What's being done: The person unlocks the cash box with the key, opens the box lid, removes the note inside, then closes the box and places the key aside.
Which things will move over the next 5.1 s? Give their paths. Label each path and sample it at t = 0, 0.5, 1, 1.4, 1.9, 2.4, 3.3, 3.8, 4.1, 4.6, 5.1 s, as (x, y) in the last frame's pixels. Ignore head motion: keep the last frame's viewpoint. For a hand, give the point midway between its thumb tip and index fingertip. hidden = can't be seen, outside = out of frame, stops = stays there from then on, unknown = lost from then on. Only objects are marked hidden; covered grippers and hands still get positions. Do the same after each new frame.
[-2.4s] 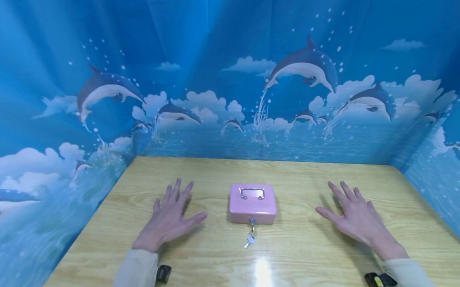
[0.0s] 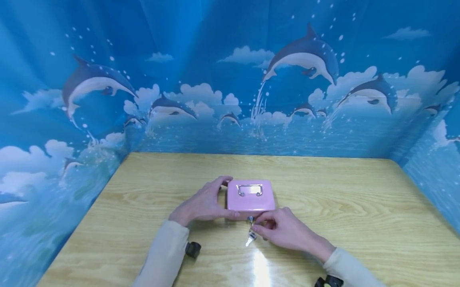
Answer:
right hand: (251, 230) (251, 230) (252, 230) (257, 229) (267, 216) (268, 205) (266, 205) (267, 204) (268, 203) (268, 203) (268, 195)

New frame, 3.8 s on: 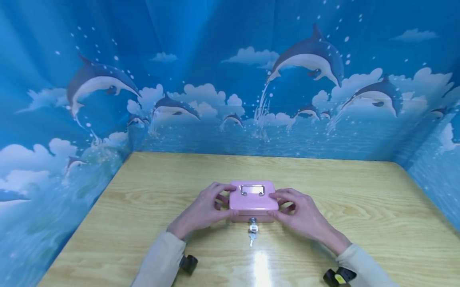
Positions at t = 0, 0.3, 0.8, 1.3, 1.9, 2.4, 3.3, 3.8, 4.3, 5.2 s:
left hand: (237, 201) (237, 201) (235, 203) (233, 198) (233, 188) (233, 184) (233, 179) (234, 179) stops
right hand: (269, 205) (271, 204) (271, 204) (271, 197) (274, 187) (274, 185) (272, 179) (271, 177) stops

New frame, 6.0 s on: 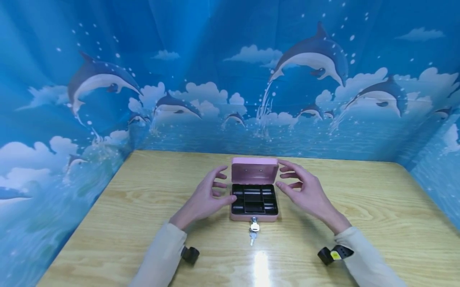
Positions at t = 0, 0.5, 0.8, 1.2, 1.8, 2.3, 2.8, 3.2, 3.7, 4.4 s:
black coin tray: (254, 199) (254, 199) (254, 199) (254, 199) (252, 200) (253, 199) (260, 198) (274, 198) (290, 196) (306, 191)
left hand: (231, 182) (233, 199) stops
right hand: (277, 172) (266, 192) (257, 199) (252, 202) (252, 203) (253, 202) (261, 202) (276, 201) (293, 201) (308, 196)

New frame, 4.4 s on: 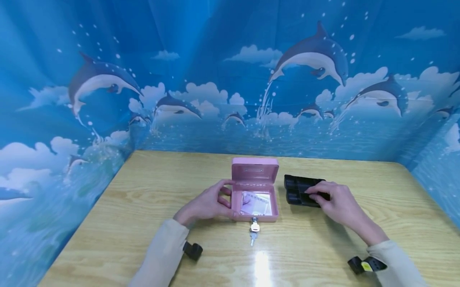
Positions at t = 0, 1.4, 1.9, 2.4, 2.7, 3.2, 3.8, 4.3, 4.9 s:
black coin tray: (306, 191) (321, 172) stops
right hand: (309, 196) (324, 175) (326, 172) (317, 180) (309, 187) (286, 194) (264, 199) (260, 202) (259, 201)

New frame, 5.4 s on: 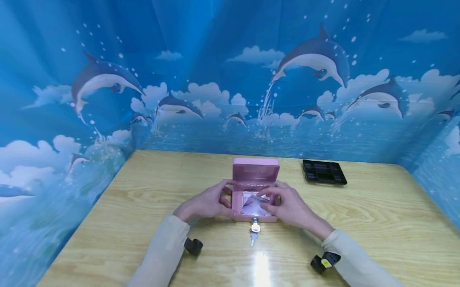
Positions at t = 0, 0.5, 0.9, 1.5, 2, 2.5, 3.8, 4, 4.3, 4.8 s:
folded purple banknote: (256, 205) (255, 205) (258, 205) (266, 202) (276, 198) (290, 201) (306, 201) stops
right hand: (259, 203) (260, 201) (264, 200) (271, 194) (281, 191) (294, 194) (307, 192) (305, 194) stops

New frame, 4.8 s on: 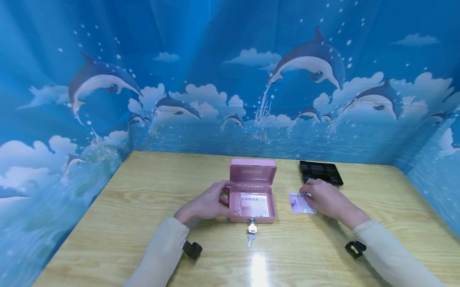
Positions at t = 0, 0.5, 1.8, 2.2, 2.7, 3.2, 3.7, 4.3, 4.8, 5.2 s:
folded pink banknote: (254, 205) (254, 205) (253, 206) (254, 205) (254, 206) (256, 207) (262, 201) (275, 198) (291, 198) (307, 199)
right hand: (301, 197) (283, 201) (259, 200) (258, 198) (259, 203) (260, 201) (269, 193) (284, 191) (298, 190) (314, 189)

